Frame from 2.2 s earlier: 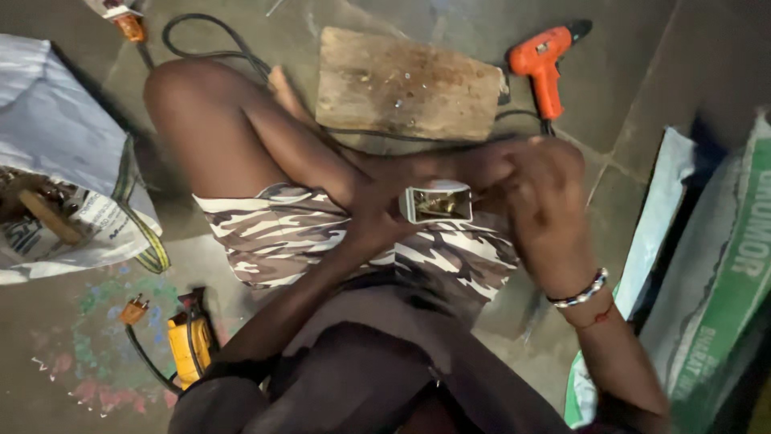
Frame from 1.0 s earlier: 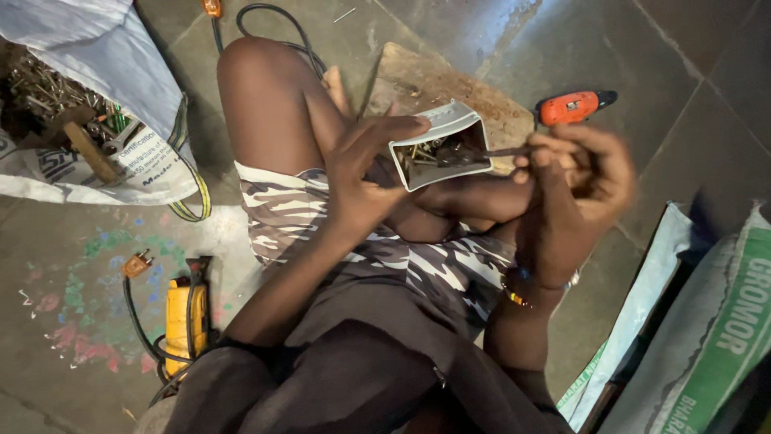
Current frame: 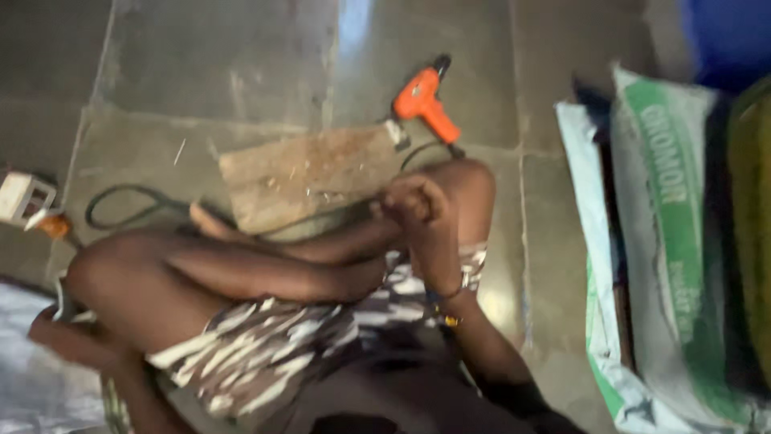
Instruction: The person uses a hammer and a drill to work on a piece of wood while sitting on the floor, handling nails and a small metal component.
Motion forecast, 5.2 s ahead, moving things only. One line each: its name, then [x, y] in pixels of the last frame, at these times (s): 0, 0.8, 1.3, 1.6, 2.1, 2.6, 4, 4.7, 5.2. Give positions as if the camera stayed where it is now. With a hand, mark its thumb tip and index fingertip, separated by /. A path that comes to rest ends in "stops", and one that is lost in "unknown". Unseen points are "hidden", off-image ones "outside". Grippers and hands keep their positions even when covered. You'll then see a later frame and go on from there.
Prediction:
small white box of screws: [70, 307] [74, 282] stops
metal drill bit: [349, 203] hidden hidden hidden hidden [317, 111] [203, 167] [195, 272] [232, 280]
orange electric drill: [420, 96] [420, 96] [434, 105] [431, 105] [474, 109] [476, 140] [362, 311] [360, 352] [389, 370]
left hand: [98, 289]/[39, 300] [333, 254]/[324, 221] [321, 230]/[318, 213] [322, 230]/[330, 221] [302, 146]/[303, 127] [319, 126]/[332, 89] [280, 363]/[327, 294] [287, 377]/[259, 386] [311, 386]/[292, 399]
right hand: [396, 194]/[394, 192] [341, 242]/[345, 239] [419, 131]/[443, 93] [432, 127]/[446, 112] [464, 142]/[455, 140] [484, 176]/[430, 163] [360, 249]/[360, 228] [346, 310]/[340, 301] [370, 273]/[363, 277]

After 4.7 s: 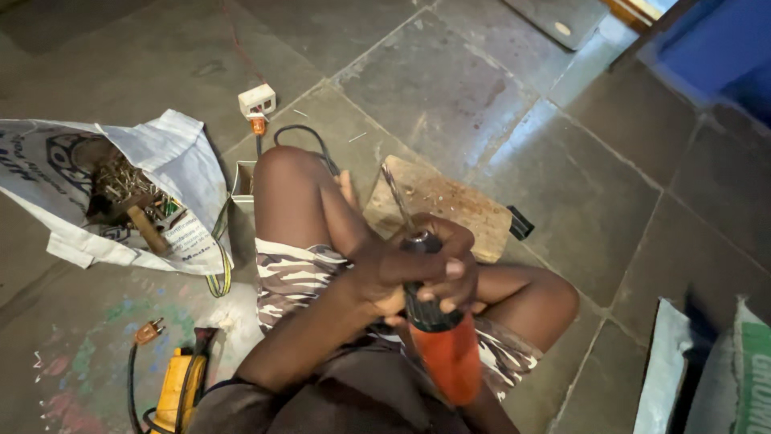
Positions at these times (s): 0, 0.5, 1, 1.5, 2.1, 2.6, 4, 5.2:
metal drill bit: [396, 197] [415, 213] [417, 217] [453, 238] [442, 162] hidden hidden hidden
orange electric drill: [443, 332] [454, 345] [444, 339] [427, 342] [522, 186] [494, 123] [477, 133] [475, 119]
left hand: [456, 267]/[424, 269] [473, 277]/[443, 287] [464, 270]/[431, 286] [458, 310]/[467, 311] [388, 184]/[395, 178] [504, 95]/[516, 84] [520, 110]/[535, 114] [516, 98]/[532, 105]
right hand: [446, 297]/[444, 289] [484, 278]/[477, 278] [505, 293]/[494, 295] [477, 328]/[472, 328] [507, 227]/[507, 193] [489, 174]/[485, 158] [488, 165]/[490, 154] [483, 156]/[490, 150]

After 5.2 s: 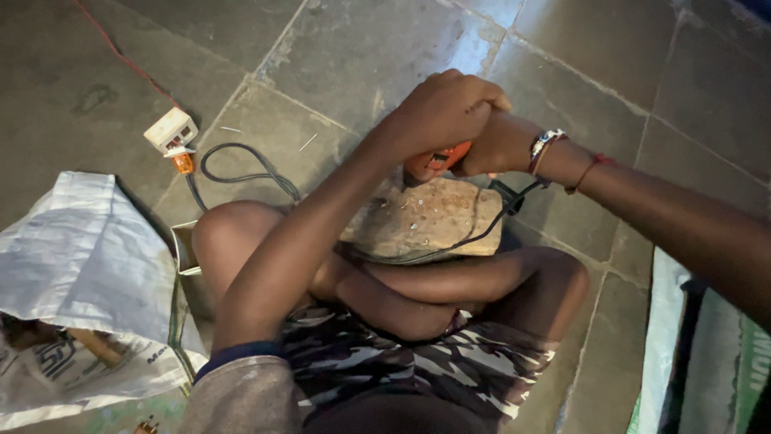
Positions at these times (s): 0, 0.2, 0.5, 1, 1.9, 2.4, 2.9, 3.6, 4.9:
orange electric drill: [438, 160] [439, 162] [437, 162] [442, 164] [436, 162] [434, 163] [442, 157] [425, 167] [385, 191]
left hand: [482, 106]/[503, 106] [483, 105]/[500, 105] [479, 104]/[499, 103] [479, 102]/[497, 101] [470, 103]/[491, 104] [471, 105]/[491, 102] [472, 114]/[484, 104] [438, 121]/[471, 109] [370, 165]/[401, 138]
right hand: [455, 172]/[460, 158] [459, 172]/[461, 158] [459, 169]/[462, 160] [461, 171]/[452, 149] [449, 168]/[450, 156] [450, 174]/[449, 159] [466, 184]/[477, 181] [448, 188]/[449, 161] [423, 210]/[434, 196]

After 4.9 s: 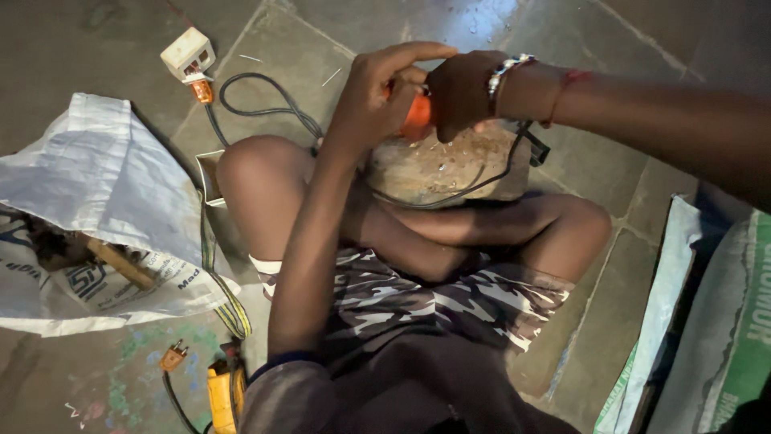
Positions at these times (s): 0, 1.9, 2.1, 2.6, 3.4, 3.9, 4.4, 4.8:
orange electric drill: [416, 115] [478, 102] [483, 98] [492, 97] [481, 98] [485, 98] [494, 91] [488, 104]
left hand: [406, 81]/[443, 51] [529, 54]/[556, 34] [532, 54]/[560, 37] [537, 53]/[565, 32] [525, 48]/[548, 32] [528, 53]/[552, 30] [540, 36]/[564, 17] [541, 43]/[557, 33]
right hand: [450, 141]/[462, 127] [508, 127]/[529, 114] [509, 128]/[529, 115] [507, 124]/[521, 108] [504, 121]/[519, 110] [503, 121]/[512, 106] [504, 114]/[492, 80] [496, 123]/[487, 89]

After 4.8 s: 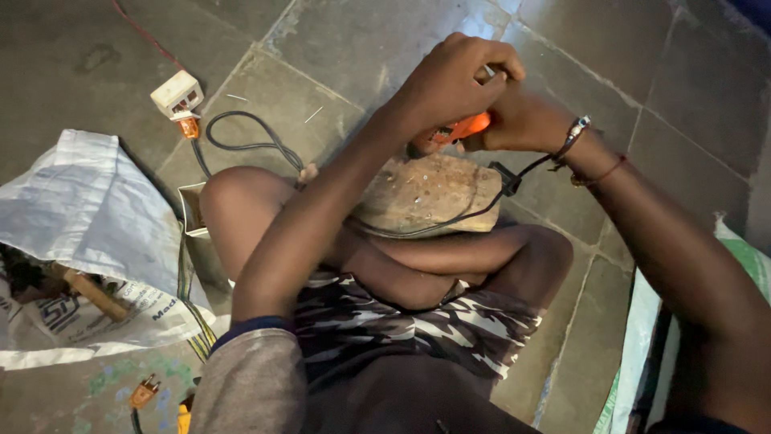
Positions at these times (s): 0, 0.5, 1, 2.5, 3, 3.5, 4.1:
orange electric drill: [458, 129] [450, 132] [473, 127] [459, 127] [460, 128] [471, 131] [474, 134]
left hand: [500, 76]/[514, 67] [562, 95]/[526, 95] [580, 89]/[540, 92] [548, 84]/[529, 85] [553, 87]/[548, 75] [529, 135]/[573, 80] [543, 159]/[548, 116]
right hand: [467, 146]/[458, 115] [454, 146]/[447, 117] [464, 152]/[447, 127] [461, 144]/[449, 116] [454, 140]/[447, 113] [478, 155]/[489, 149] [491, 167]/[457, 134]

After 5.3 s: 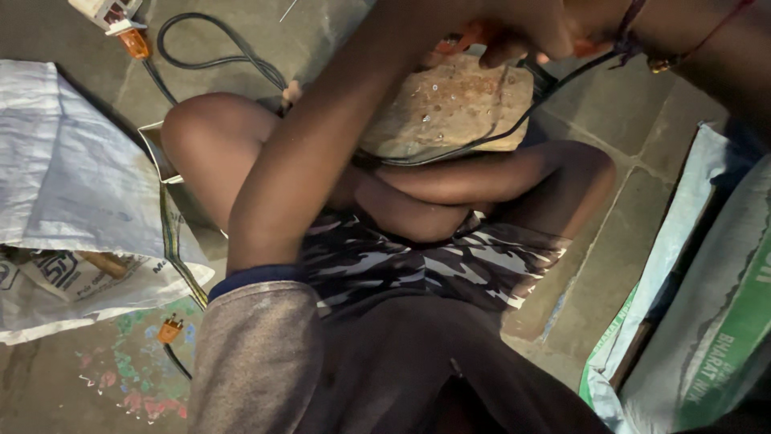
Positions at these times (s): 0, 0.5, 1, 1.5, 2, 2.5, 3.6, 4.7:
metal drill bit: hidden hidden [434, 80] [464, 117] [423, 143] [420, 145] [440, 138] [450, 136]
orange electric drill: [467, 39] [464, 27] [570, 58] [549, 206] [443, 244] [443, 240] [452, 228] [455, 226]
right hand: [513, 46]/[491, 32] [517, 42]/[497, 27] [563, 113]/[562, 79] [522, 240]/[540, 229] [446, 260]/[456, 237] [448, 250]/[459, 223] [452, 237]/[470, 223] [457, 230]/[472, 220]

